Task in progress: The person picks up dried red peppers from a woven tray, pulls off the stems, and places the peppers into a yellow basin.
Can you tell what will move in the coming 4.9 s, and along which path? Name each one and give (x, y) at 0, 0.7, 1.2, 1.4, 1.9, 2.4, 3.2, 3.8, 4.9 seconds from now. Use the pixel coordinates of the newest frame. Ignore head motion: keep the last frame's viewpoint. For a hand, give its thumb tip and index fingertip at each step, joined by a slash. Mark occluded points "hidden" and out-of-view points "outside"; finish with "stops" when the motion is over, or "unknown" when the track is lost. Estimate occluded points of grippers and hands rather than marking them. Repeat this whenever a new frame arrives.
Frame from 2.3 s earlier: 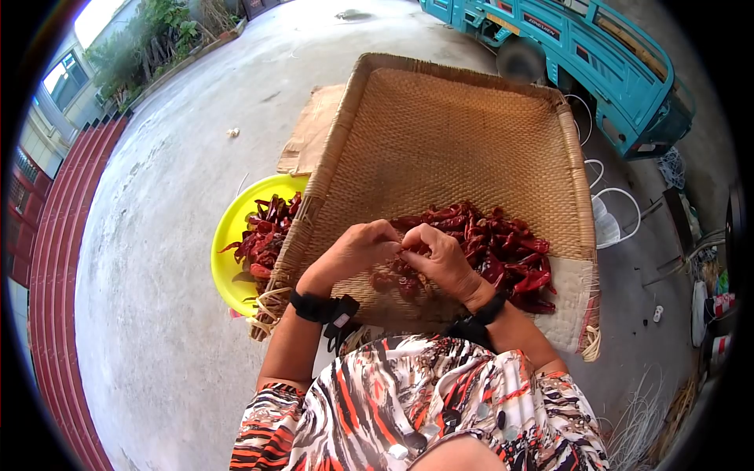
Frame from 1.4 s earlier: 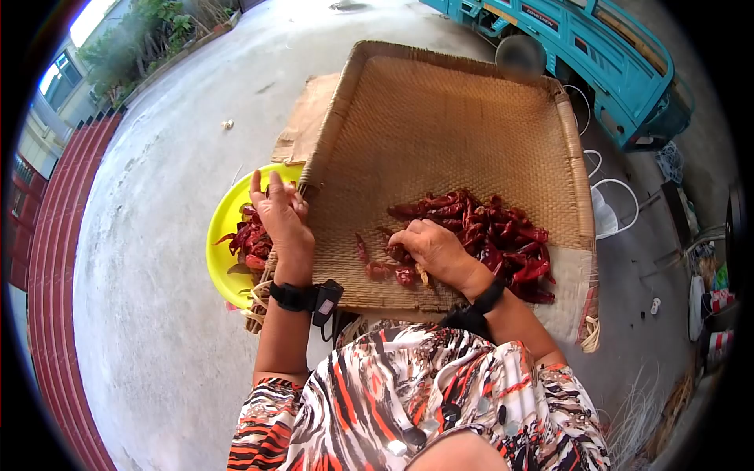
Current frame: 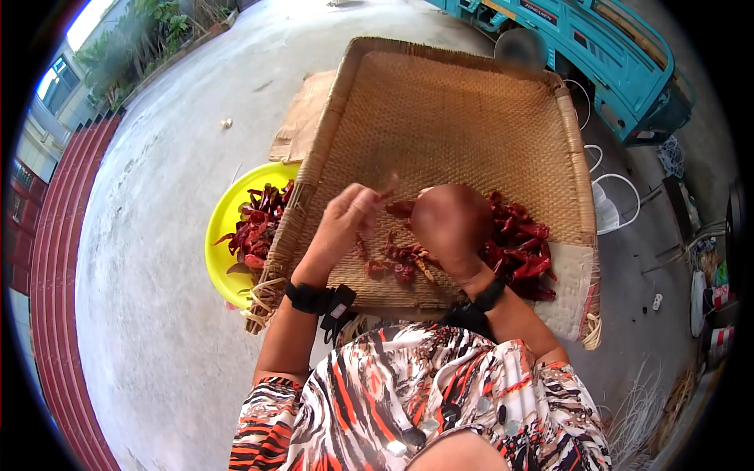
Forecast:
broad dark red pepper: (399, 210) (399, 210) (393, 213) (391, 214) (389, 225) (260, 173) hidden hidden hidden
thin dried red pepper: (362, 247) (362, 247) (362, 247) (362, 247) (362, 247) (362, 247) (379, 231) (390, 223) hidden
left hand: (367, 190)/(374, 207) (343, 187)/(349, 183) (380, 212)/(381, 211) (379, 213)/(378, 211) (384, 214)/(386, 223) (259, 187)/(255, 177) (374, 240)/(376, 221) (388, 232)/(389, 218) (384, 221)/(385, 210)
right hand: (426, 211)/(427, 195) (409, 227)/(410, 201) (398, 231)/(396, 217) (405, 227)/(402, 220) (403, 251)/(398, 232) (415, 219)/(415, 195) (407, 226)/(407, 208) (401, 230)/(401, 221) (401, 238)/(401, 216)

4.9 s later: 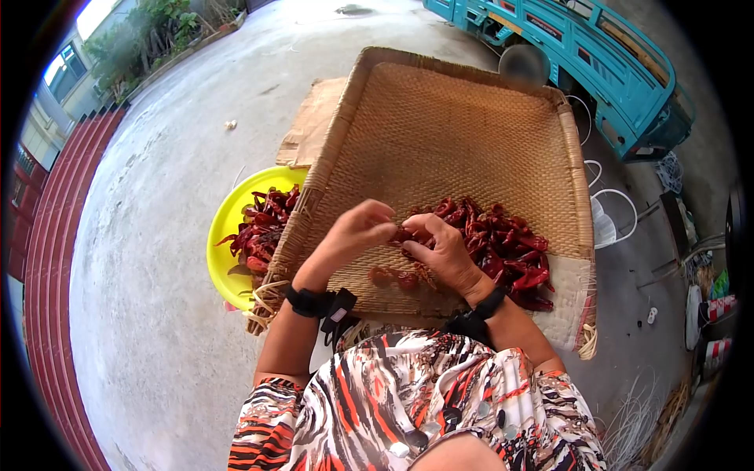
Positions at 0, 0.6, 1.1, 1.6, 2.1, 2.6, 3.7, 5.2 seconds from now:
dried red pepper: (408, 235) (391, 213) hidden hidden hidden hidden hidden hidden
wrinkled dried red pepper: (408, 283) (408, 283) (401, 274) (406, 242) (406, 232) (404, 220) (262, 193) hidden
orange-red dried pepper: (381, 277) (381, 277) (381, 277) (381, 277) (381, 277) (381, 277) (381, 277) (399, 236)
left hand: (391, 229)/(392, 219) (379, 208)/(382, 211) (252, 195)/(261, 188) (380, 215)/(383, 212) (401, 239)/(402, 237) (395, 228)/(396, 233) (248, 194)/(257, 187) (394, 237)/(394, 237)
right hand: (407, 246)/(407, 224) (413, 232)/(416, 223) (402, 279)/(398, 264) (411, 243)/(408, 224) (415, 232)/(416, 224) (419, 226)/(419, 219) (401, 250)/(399, 239) (402, 246)/(406, 237)

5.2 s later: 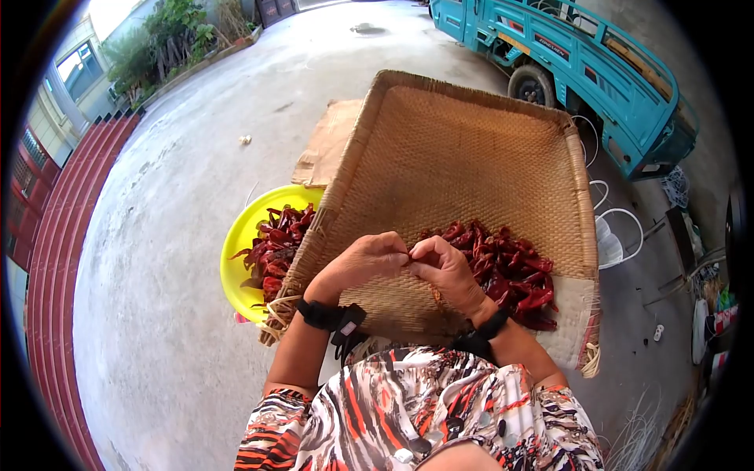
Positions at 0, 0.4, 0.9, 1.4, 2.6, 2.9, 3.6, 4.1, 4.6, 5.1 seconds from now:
orange-red dried pepper: (409, 257) (317, 198) hidden hidden hidden hidden hidden hidden hidden hidden
dried red pepper: hidden (406, 256) (405, 257) (412, 257) (271, 207) hidden hidden hidden hidden hidden
slender dried red pepper: hidden hidden hidden hidden (403, 262) (417, 258) (410, 240) hidden hidden hidden
dark red dried pepper: hidden hidden hidden hidden hidden hidden hidden (449, 241) (444, 230) (444, 214)
left hand: (404, 258)/(404, 258) (310, 202)/(314, 200) (367, 216)/(371, 211) (413, 264)/(409, 258) (268, 213)/(280, 210) (332, 202)/(329, 193) (398, 233)/(396, 237) (269, 209)/(260, 204) (425, 247)/(423, 236) (435, 223)/(436, 225)
right hand: (411, 266)/(415, 258) (440, 241)/(440, 230) (421, 275)/(413, 254) (413, 264)/(418, 250) (416, 269)/(404, 253) (416, 265)/(415, 244) (436, 241)/(440, 225) (459, 246)/(452, 234) (444, 233)/(444, 227) (473, 219)/(469, 220)

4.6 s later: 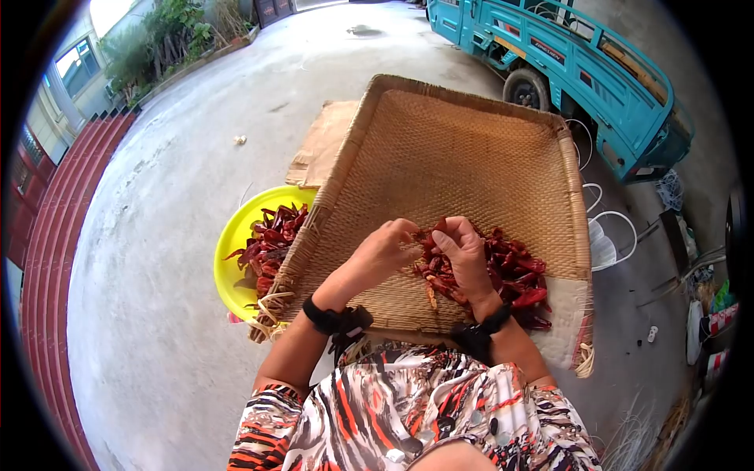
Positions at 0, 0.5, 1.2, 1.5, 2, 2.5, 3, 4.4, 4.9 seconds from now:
dark red dried pepper: (437, 231) (437, 215) hidden hidden hidden hidden hidden hidden hidden
broad dried red pepper: hidden hidden hidden (423, 238) (436, 224) (417, 231) (271, 200) hidden hidden
thin curved red pepper: hidden hidden hidden hidden hidden hidden (415, 238) (311, 165) hidden
curled dried red pepper: hidden hidden hidden hidden hidden hidden hidden (409, 241) (407, 224)
left hand: (418, 247)/(416, 236) (428, 224)/(429, 225) (284, 180)/(312, 154) (401, 219)/(408, 213) (418, 234)/(417, 233) (413, 224)/(419, 236) (270, 200)/(297, 186) (294, 185)/(307, 181) (396, 215)/(399, 211)
right hand: (436, 233)/(437, 228) (466, 220)/(462, 220) (438, 245)/(433, 233) (441, 245)/(433, 238) (437, 221)/(432, 220) (426, 226)/(420, 221) (416, 245)/(424, 229) (410, 247)/(409, 236) (419, 223)/(416, 221)

